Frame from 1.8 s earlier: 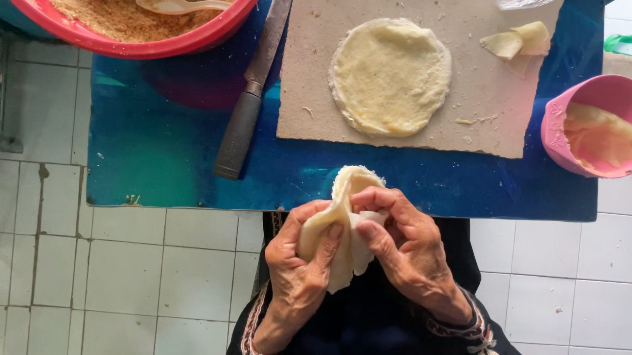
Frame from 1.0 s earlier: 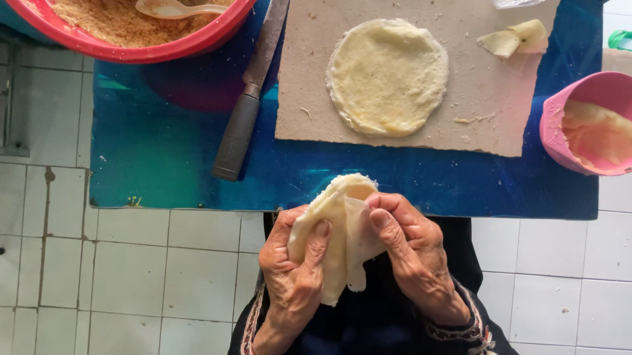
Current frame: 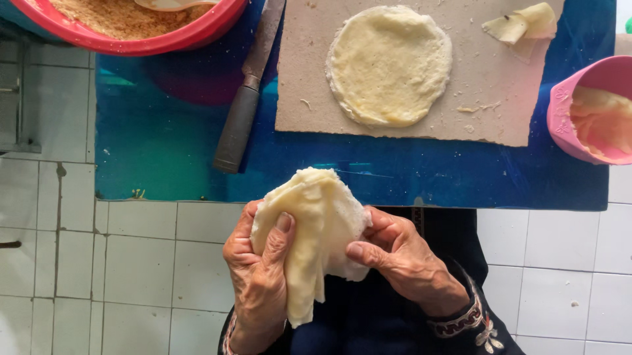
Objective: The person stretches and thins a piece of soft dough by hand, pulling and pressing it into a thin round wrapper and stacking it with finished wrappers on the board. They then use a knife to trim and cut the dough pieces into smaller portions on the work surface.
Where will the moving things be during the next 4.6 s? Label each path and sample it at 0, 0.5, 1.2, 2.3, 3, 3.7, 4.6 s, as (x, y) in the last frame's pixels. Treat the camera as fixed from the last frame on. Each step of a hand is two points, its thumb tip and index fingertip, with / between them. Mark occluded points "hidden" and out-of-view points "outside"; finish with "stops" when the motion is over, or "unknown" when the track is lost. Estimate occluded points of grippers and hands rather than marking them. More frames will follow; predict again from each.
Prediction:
bunch of stuck-together dough wrappers: (298, 237) (280, 240) (231, 249) (238, 247) (241, 251) (307, 267) (354, 205)
thin round dough wrapper: (345, 229) (367, 229) (472, 195) (393, 50) (389, 64) stops
left hand: (287, 216)/(291, 204) (246, 209)/(253, 197) (201, 225)/(207, 206) (216, 227)/(221, 215) (228, 237)/(234, 225) (294, 241)/(313, 232) (324, 255)/(308, 195)
right hand: (355, 251)/(338, 223) (414, 227)/(404, 223) (496, 184)/(484, 170) (344, 84)/(352, 60) (443, 29)/(450, 28) (342, 269)/(338, 205) (375, 220)/(388, 191)

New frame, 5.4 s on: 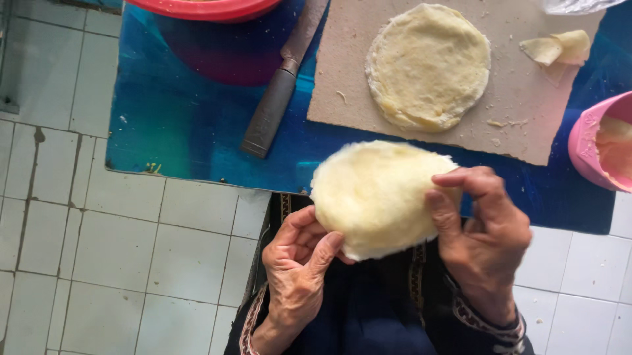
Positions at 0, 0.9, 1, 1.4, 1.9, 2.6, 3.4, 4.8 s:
bunch of stuck-together dough wrappers: (380, 199) (375, 189) (375, 190) (374, 189) (375, 190) (371, 191) (382, 197) (366, 201)
left hand: (338, 235)/(328, 207) (354, 239)/(343, 210) (362, 251)/(344, 210) (364, 247)/(344, 212) (375, 245)/(347, 210) (351, 231)/(324, 204) (364, 242)/(360, 230) (356, 237)/(349, 227)
right hand: (426, 192)/(448, 173) (364, 237)/(367, 228) (370, 238)/(366, 227) (378, 237)/(367, 228) (385, 233)/(369, 226) (377, 232)/(368, 222) (384, 237)/(377, 227) (384, 239)/(388, 220)

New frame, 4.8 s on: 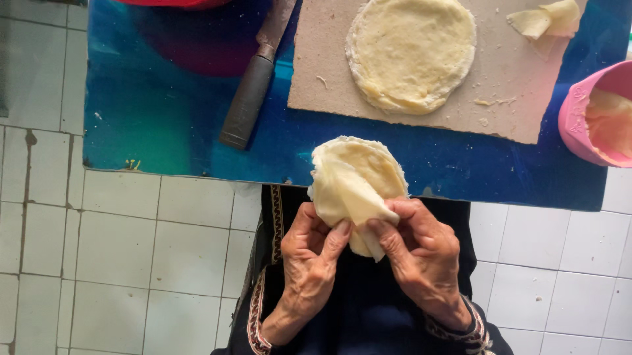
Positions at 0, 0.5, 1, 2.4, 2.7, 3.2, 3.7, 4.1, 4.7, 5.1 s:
bunch of stuck-together dough wrappers: (355, 187) (337, 202) (333, 204) (263, 257) (295, 249) (324, 234) stops
thin round dough wrapper: (363, 202) (367, 202) (376, 201) (434, 180) (446, 179) outside (445, 10) (436, 31) (434, 34) (463, 2)
left hand: (347, 224)/(340, 215) (355, 233)/(349, 198) (354, 242)/(345, 201) (222, 263)/(259, 207) (270, 246)/(288, 221) (313, 222)/(330, 209) (317, 224)/(331, 211) stops
right hand: (374, 225)/(379, 206) (386, 207)/(379, 194) (389, 238)/(387, 219) (491, 168)/(481, 138) (489, 165)/(483, 141) outside outside (463, 18)/(475, 10) (444, 39)/(450, 32) outside

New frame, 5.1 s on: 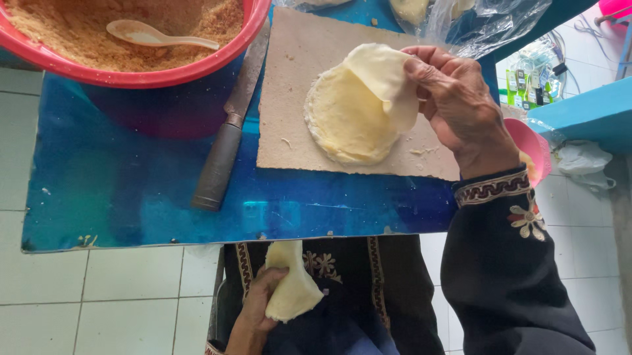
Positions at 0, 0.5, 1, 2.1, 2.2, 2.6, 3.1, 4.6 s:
bunch of stuck-together dough wrappers: (291, 284) (292, 283) (290, 285) (299, 300) (308, 330) (318, 261) (308, 212) (312, 210)
thin round dough wrapper: (385, 81) (437, 57) (349, 103) (355, 120) stops
left hand: (284, 271)/(294, 257) (284, 268)/(293, 256) (284, 269)/(289, 256) (292, 301)/(304, 279) (291, 333)/(311, 297) (272, 253)/(301, 232) (234, 226)/(294, 194) (315, 255)/(284, 210)
right hand: (414, 64)/(402, 60) (483, 3)/(465, 1) (349, 84)/(352, 79) (355, 276)/(344, 240) (349, 302)/(341, 252) (365, 238)/(363, 218) (303, 280)/(307, 258) (327, 242)/(327, 232)

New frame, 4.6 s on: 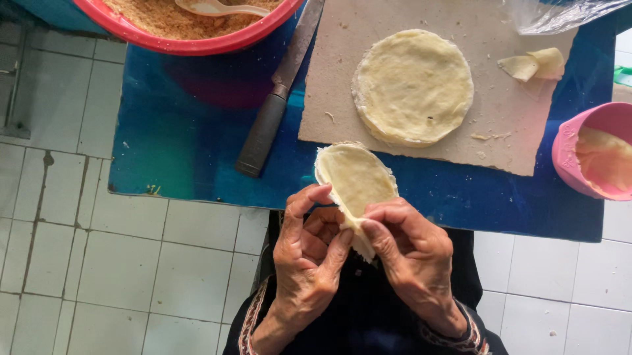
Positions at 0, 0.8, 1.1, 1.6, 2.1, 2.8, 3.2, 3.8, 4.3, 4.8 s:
bunch of stuck-together dough wrappers: (355, 189) (349, 213) (349, 263) (324, 257) (317, 274) (301, 287) (289, 290) (333, 255) stops
thin round dough wrapper: hidden (360, 230) (361, 264) (362, 260) (349, 278) (340, 285) (353, 286) (501, 144) (414, 65) (408, 78)
left hand: (353, 235)/(326, 186) (330, 248)/(331, 233) (333, 286)/(335, 278) (299, 257)/(306, 248) (308, 267)/(311, 254) (290, 272)/(292, 261) (257, 261)/(269, 252) (327, 226)/(339, 229) (331, 223)/(343, 227) (331, 223)/(344, 221)
right hand: (367, 225)/(369, 215) (391, 237)/(378, 221) (359, 280)/(354, 248) (374, 264)/(365, 255) (355, 285)/(342, 268) (360, 280)/(349, 283) (393, 274)/(381, 276) (577, 105)/(556, 105) (409, 103)/(402, 90) (393, 130)/(396, 112)

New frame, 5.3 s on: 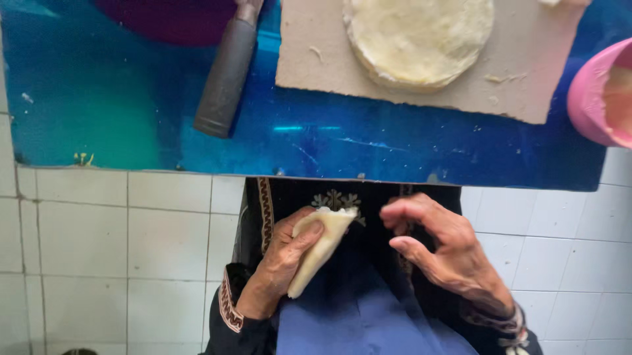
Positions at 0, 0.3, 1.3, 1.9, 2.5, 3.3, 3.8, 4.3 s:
bunch of stuck-together dough wrappers: (320, 245) (306, 238) (305, 216) (300, 224) (296, 224) (295, 227) (283, 220) (290, 224)
left hand: (318, 224)/(331, 223) (288, 212)/(310, 204) (303, 253)/(297, 224) (306, 253)/(300, 236) (303, 264)/(291, 239) (295, 256)/(290, 233) (302, 255)/(293, 247) (291, 250)/(288, 235)
right hand: (392, 247)/(388, 213) (339, 249)/(329, 237) (317, 254)/(313, 242) (318, 253)/(313, 250) (317, 260)/(312, 252) (316, 262)/(314, 251) (320, 250)/(311, 237) (319, 253)/(311, 245)

